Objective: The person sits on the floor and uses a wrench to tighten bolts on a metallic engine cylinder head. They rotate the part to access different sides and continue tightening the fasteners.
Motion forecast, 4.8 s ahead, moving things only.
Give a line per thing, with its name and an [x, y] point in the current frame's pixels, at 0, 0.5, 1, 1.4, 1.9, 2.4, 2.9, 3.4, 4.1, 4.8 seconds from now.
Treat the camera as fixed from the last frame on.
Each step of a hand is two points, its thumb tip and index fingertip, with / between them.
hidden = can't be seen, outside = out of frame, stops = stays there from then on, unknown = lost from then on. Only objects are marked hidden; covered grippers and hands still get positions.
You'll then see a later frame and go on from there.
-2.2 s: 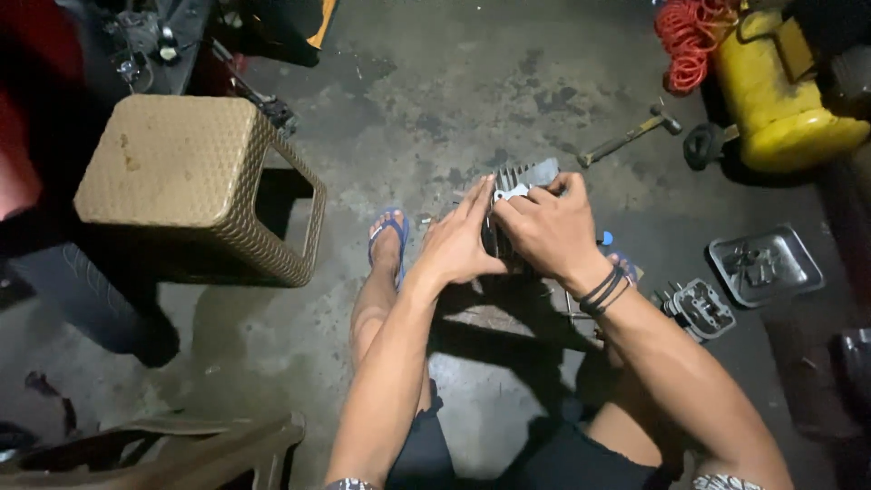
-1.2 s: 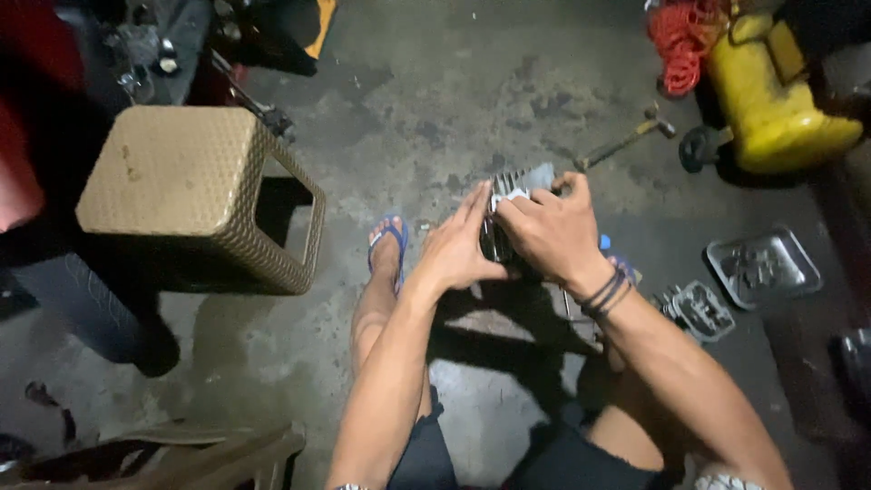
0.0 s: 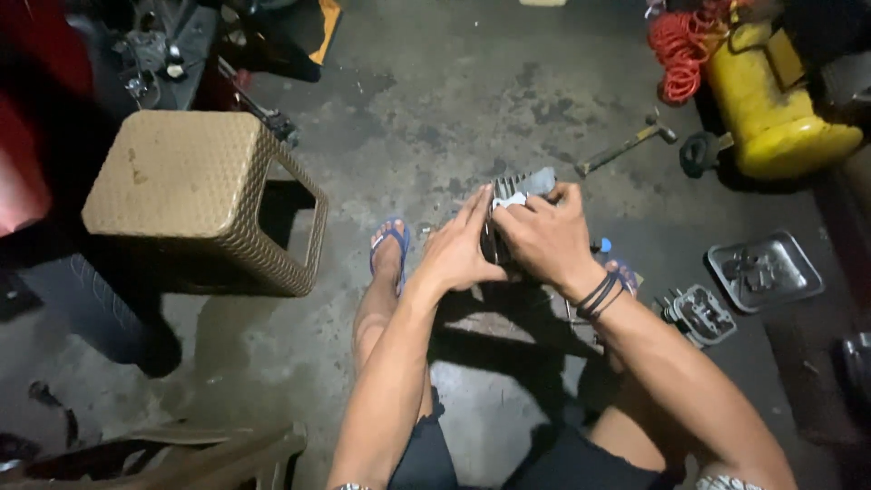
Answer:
right hand: [500, 218]/[506, 216] [505, 219]/[512, 223] [510, 222]/[517, 225] [508, 214]/[515, 215] [507, 232]/[510, 228] [498, 209]/[509, 216] [504, 211]/[511, 214] [501, 213]/[504, 209] [508, 238]/[512, 236] [516, 228]/[520, 224]

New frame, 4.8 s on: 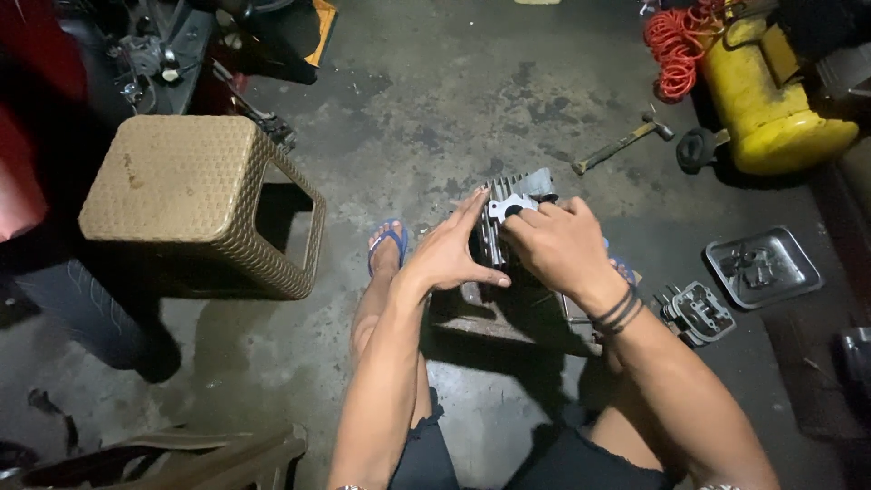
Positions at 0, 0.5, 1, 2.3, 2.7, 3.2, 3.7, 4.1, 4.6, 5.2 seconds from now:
right hand: [511, 234]/[515, 229] [508, 223]/[515, 231] [510, 229]/[512, 223] [510, 218]/[509, 222] [504, 229]/[511, 229] [508, 222]/[510, 222] [507, 214]/[509, 215] [514, 226]/[514, 226] [510, 228]/[511, 228] [509, 236]/[513, 231]

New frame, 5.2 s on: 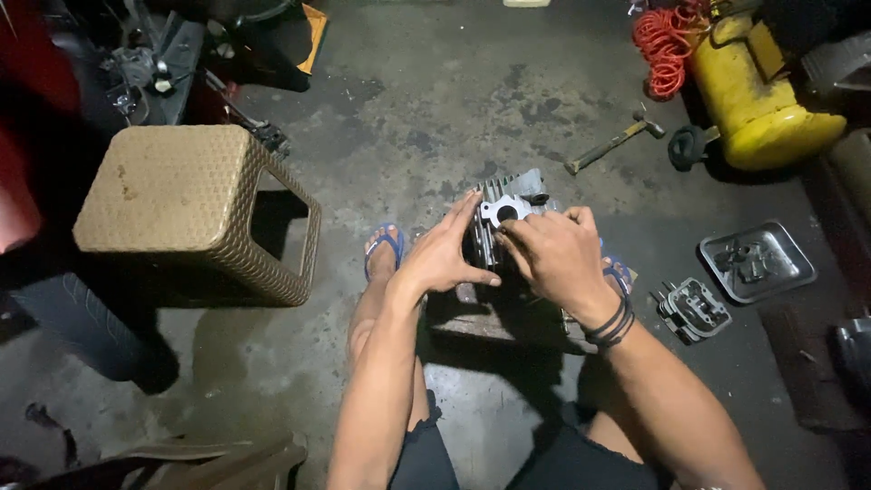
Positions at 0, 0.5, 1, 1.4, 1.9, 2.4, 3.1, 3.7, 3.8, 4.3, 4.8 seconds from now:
left hand: [497, 285]/[477, 193] [494, 285]/[479, 191] [504, 271]/[473, 193] [481, 226]/[477, 196] [482, 226]/[477, 197] [483, 227]/[477, 196] [483, 228]/[476, 198] [481, 228]/[476, 196] [482, 227]/[477, 196] stops
right hand: [503, 236]/[508, 230] [498, 243]/[503, 238] [539, 231]/[536, 222] [518, 239]/[516, 232] [507, 235]/[511, 231] [503, 234]/[514, 231] [505, 229]/[510, 224] [507, 234]/[510, 229] [507, 246]/[513, 242] [522, 240]/[522, 231] [516, 235]/[519, 227]

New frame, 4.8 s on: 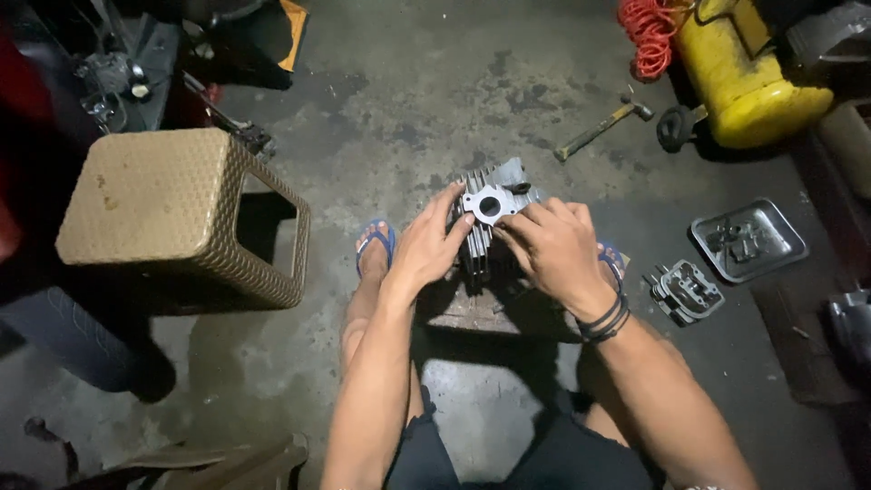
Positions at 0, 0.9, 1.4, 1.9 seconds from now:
right hand: [501, 230]/[503, 223] [516, 258]/[519, 250] [515, 239]/[520, 232] [513, 249]/[519, 241]

